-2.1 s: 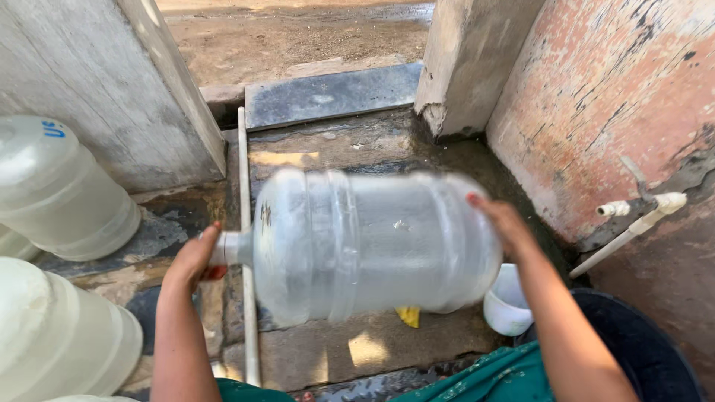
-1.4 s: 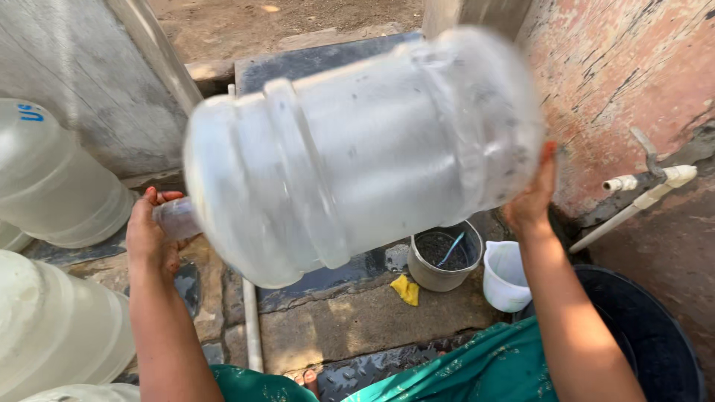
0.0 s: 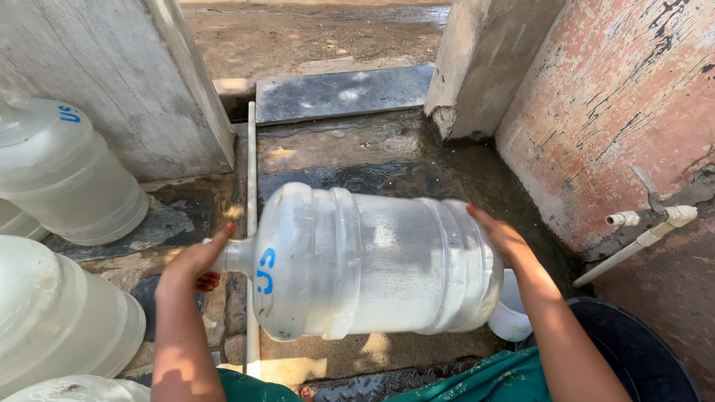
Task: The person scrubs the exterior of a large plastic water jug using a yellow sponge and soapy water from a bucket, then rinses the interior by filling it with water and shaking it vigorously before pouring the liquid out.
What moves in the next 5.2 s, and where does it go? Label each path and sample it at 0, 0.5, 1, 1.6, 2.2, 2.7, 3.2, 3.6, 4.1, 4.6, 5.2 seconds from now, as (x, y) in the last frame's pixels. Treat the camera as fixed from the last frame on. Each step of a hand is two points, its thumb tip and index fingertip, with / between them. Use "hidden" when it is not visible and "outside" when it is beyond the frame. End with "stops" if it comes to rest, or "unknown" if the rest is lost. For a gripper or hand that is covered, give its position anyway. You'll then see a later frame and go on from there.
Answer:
large clear plastic water jug: (369, 264) (407, 164) (369, 218) (391, 150) (367, 239) (397, 148) (373, 228) (377, 187) (385, 190) (377, 243) (384, 179)
left hand: (226, 224)/(218, 265) (136, 197)/(138, 192) (192, 207)/(210, 229) (138, 195)/(153, 190) (224, 214)/(215, 230) (179, 198)/(173, 192) (222, 216)/(229, 247) (206, 208)/(203, 203) (191, 203)/(212, 215) (231, 223)/(220, 232) (178, 203)/(198, 202)
right hand: (473, 205)/(470, 220) (601, 197)/(557, 160) (523, 198)/(494, 191) (577, 186)/(539, 164) (484, 196)/(479, 207) (584, 200)/(541, 170) (504, 186)/(493, 196) (532, 189)/(514, 175) (549, 192)/(525, 177) (484, 198)/(490, 211) (562, 194)/(533, 176)

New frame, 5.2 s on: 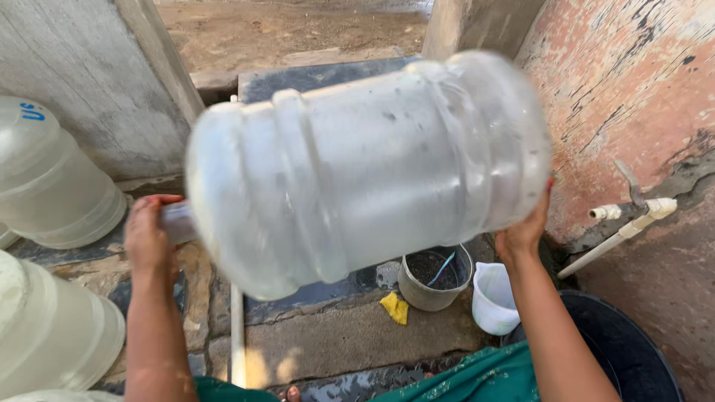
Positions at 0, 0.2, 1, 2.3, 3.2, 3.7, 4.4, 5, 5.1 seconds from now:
large clear plastic water jug: (363, 175) (366, 238) (368, 179) (355, 225) (350, 207) (366, 196) (365, 242) (367, 179) (363, 186)
left hand: (149, 203)/(172, 202) (204, 215)/(216, 233) (155, 200)/(159, 202) (192, 210)/(211, 230) (184, 219)/(196, 231) (176, 207)/(190, 212) (211, 222)/(219, 260) (161, 208)/(164, 200) (163, 207)/(166, 210)
right hand: (540, 187)/(512, 170) (485, 198)/(478, 216) (534, 180)/(507, 165) (488, 191)/(472, 199) (492, 185)/(469, 178) (535, 174)/(515, 170) (475, 192)/(469, 208) (533, 178)/(500, 159) (520, 181)/(490, 166)

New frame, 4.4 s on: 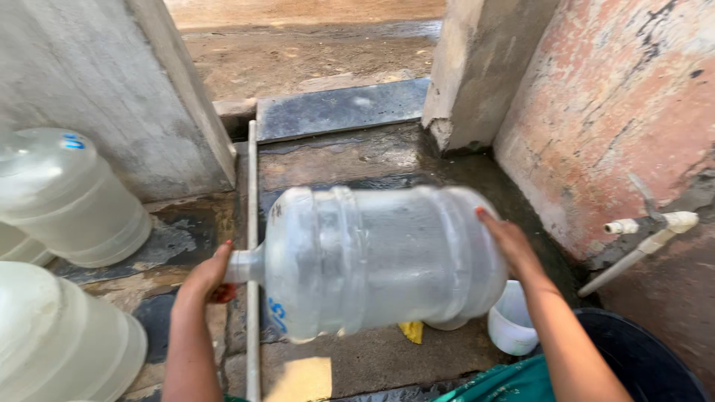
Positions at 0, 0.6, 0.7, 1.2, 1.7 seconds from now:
large clear plastic water jug: (378, 260) (378, 199) (374, 206) (362, 277) (401, 176)
left hand: (228, 242)/(235, 279) (182, 230)/(185, 222) (184, 228)/(187, 231) (216, 246)/(215, 276) (163, 205)/(185, 207)
right hand: (486, 210)/(481, 225) (544, 196)/(509, 177) (531, 199)/(500, 184) (464, 226)/(472, 242) (568, 186)/(532, 169)

